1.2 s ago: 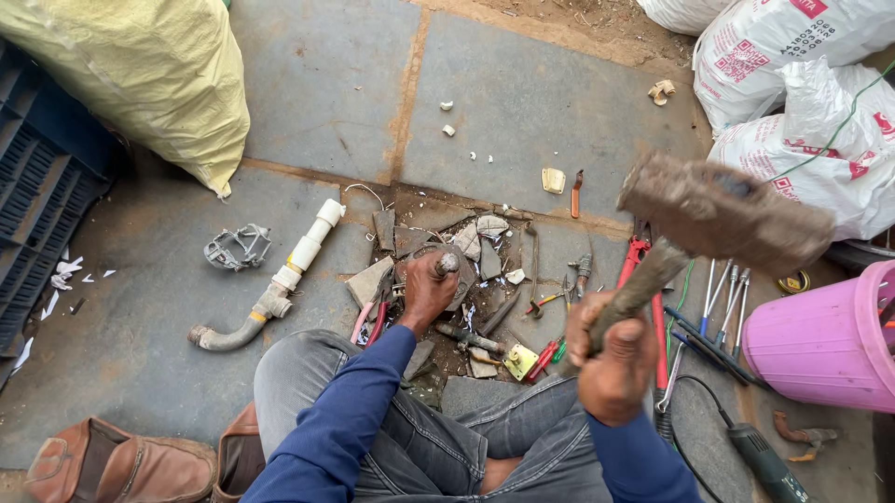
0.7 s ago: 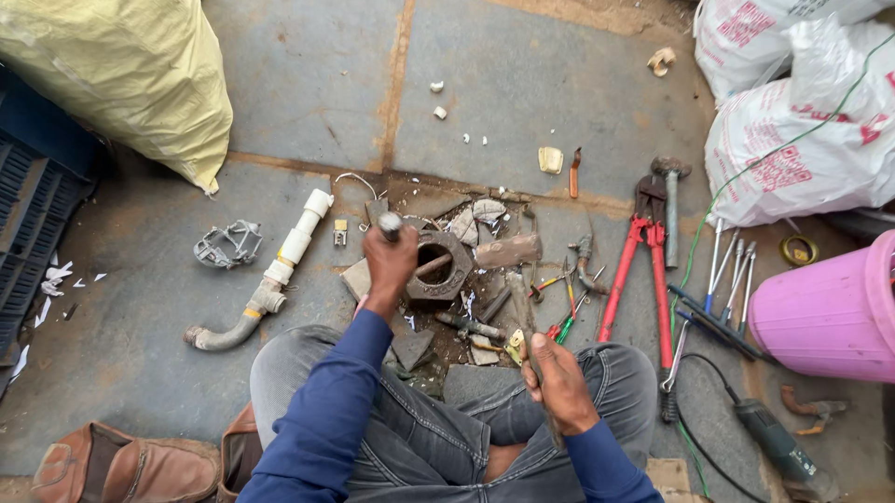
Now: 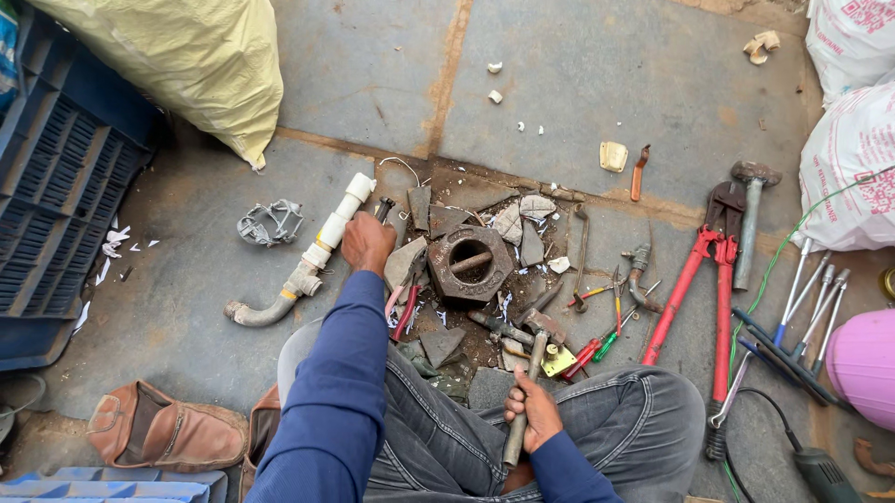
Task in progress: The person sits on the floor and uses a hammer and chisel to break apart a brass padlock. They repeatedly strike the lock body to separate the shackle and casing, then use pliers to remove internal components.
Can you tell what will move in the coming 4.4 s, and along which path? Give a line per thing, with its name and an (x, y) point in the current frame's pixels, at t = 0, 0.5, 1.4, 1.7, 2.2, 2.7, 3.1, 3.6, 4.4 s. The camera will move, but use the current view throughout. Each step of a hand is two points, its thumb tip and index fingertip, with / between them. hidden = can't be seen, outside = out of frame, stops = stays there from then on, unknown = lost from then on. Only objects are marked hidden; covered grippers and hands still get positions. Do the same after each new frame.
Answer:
steel chisel: (378, 218) (377, 214) (494, 297) (486, 300) (475, 275) (469, 267) (466, 269) (466, 271) (439, 247)
small brass padlock: hidden hidden (536, 309) (533, 304) (522, 305) (523, 307) (524, 305) (528, 306) (503, 300)
left hand: (389, 226)/(372, 225) (387, 220)/(372, 222) (518, 301)/(525, 279) (517, 294)/(522, 276) (518, 285)/(512, 263) (512, 278)/(506, 278) (506, 282)/(513, 270) (508, 285)/(513, 268) (485, 258)/(480, 248)
right hand: (520, 368)/(520, 384) (510, 372)/(508, 384) (519, 318)/(542, 300) (521, 312)/(544, 297) (531, 312)/(525, 296) (544, 307)/(521, 302) (524, 321)/(524, 298) (546, 311)/(524, 303) (518, 306)/(512, 293)

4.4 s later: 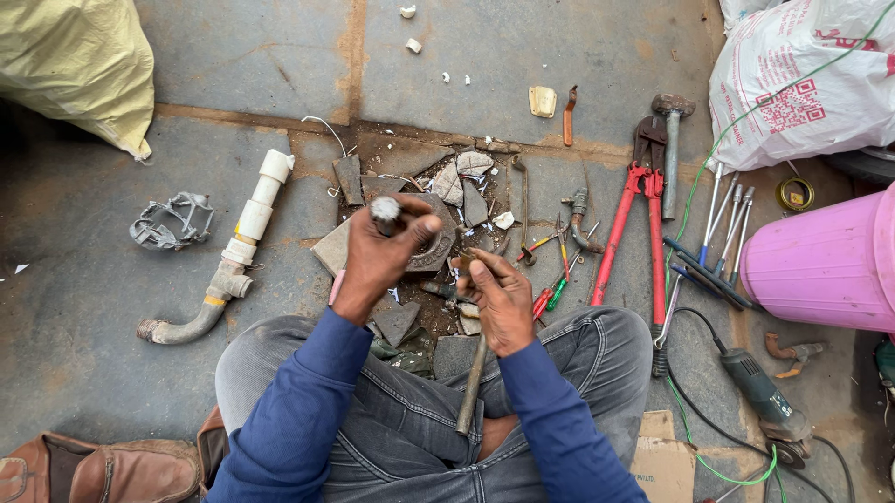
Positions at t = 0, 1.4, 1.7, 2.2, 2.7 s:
wooden-handled hammer: (481, 352) (481, 352) (481, 352) (481, 352) (501, 353)
steel chisel: (385, 218) (353, 202) (354, 200) (348, 200) (381, 222)
small brass padlock: (463, 264) (402, 252) (400, 252) (400, 255) hidden
left hand: (437, 223)/(429, 213) (389, 186)/(378, 202) (383, 181)/(382, 204) (375, 181)/(377, 209) (410, 205)/(409, 230)
right hand: (476, 267)/(468, 255) (402, 264)/(408, 246) (397, 263)/(403, 246) (434, 285)/(465, 262) (482, 312)/(482, 319)

